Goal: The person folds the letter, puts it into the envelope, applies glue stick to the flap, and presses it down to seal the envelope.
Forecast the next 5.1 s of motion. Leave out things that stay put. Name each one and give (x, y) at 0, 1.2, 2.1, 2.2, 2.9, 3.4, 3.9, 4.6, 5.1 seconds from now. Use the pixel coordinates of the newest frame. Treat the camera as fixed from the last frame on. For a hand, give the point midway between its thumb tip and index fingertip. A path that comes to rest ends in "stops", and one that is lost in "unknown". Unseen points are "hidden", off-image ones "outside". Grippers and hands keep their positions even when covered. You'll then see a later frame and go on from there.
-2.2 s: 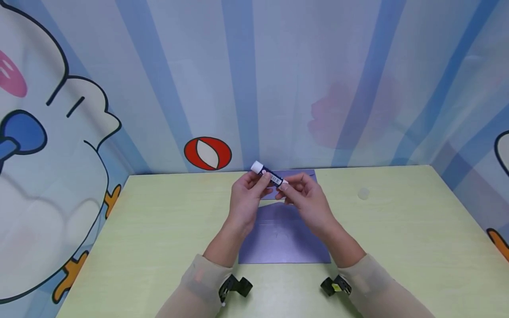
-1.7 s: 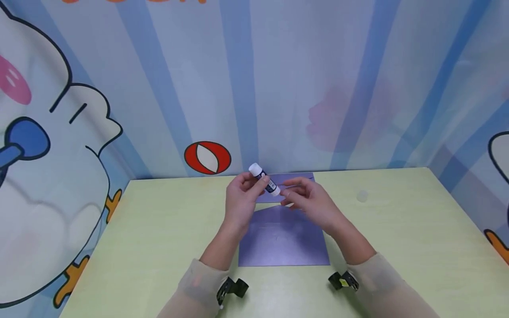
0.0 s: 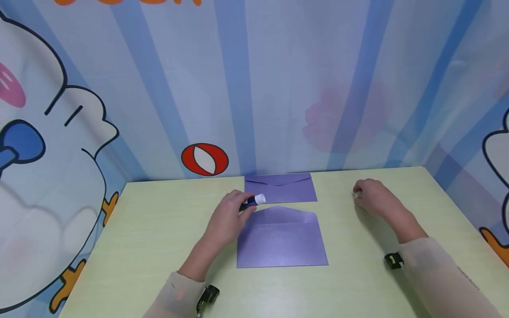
dark blue and white glue stick: (251, 201) (266, 193) (267, 196) (267, 197) (268, 198) (268, 198) (269, 199) (269, 199) (267, 194)
translucent glue stick cap: (356, 194) (286, 187) (284, 194) (284, 194) (282, 195) (281, 195) (282, 197) (281, 196) (279, 191)
left hand: (254, 200) (267, 193) (269, 196) (269, 196) (269, 198) (270, 198) (270, 199) (270, 198) (270, 194)
right hand: (346, 190) (283, 187) (278, 194) (278, 194) (277, 195) (278, 196) (279, 198) (278, 197) (278, 190)

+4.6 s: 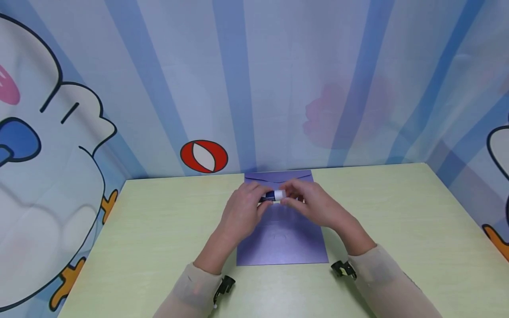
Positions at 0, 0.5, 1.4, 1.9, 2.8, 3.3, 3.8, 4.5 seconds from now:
dark blue and white glue stick: (269, 196) (267, 192) (265, 190) (271, 194) (305, 184) (344, 178) (365, 181) (365, 186)
translucent glue stick cap: (281, 194) (279, 189) (257, 180) (261, 186) (294, 175) (333, 169) (355, 175) (356, 180)
left hand: (270, 196) (270, 192) (264, 186) (268, 190) (259, 185) (245, 192) (241, 199) unknown
right hand: (278, 195) (277, 187) (269, 192) (268, 195) (300, 185) (335, 181) (355, 181) (358, 187)

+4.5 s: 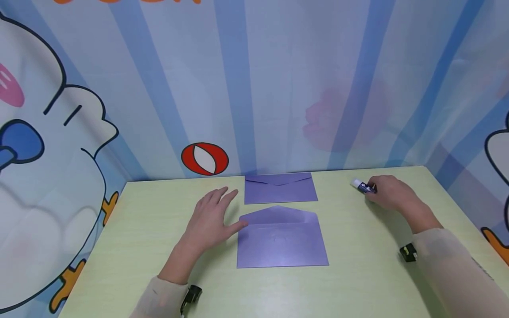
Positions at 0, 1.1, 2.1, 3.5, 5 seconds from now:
right hand: (357, 189) (356, 191) (322, 190) (304, 211) (269, 227)

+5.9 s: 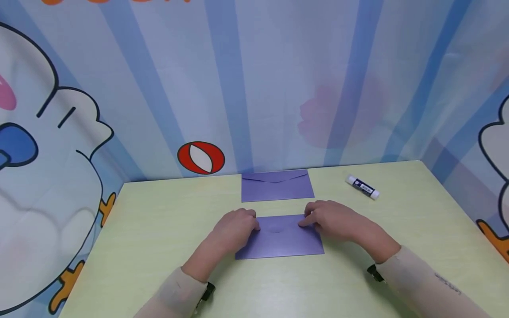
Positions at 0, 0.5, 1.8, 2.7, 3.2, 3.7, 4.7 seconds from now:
purple envelope: (278, 236) (284, 239) (278, 238) (279, 236) (280, 229) (281, 221) (281, 219)
left hand: (253, 224) (286, 225) (250, 226) (250, 237) (248, 231) (249, 224) (249, 222)
right hand: (303, 220) (302, 220) (274, 226) (300, 235) (305, 225) (307, 218) (306, 216)

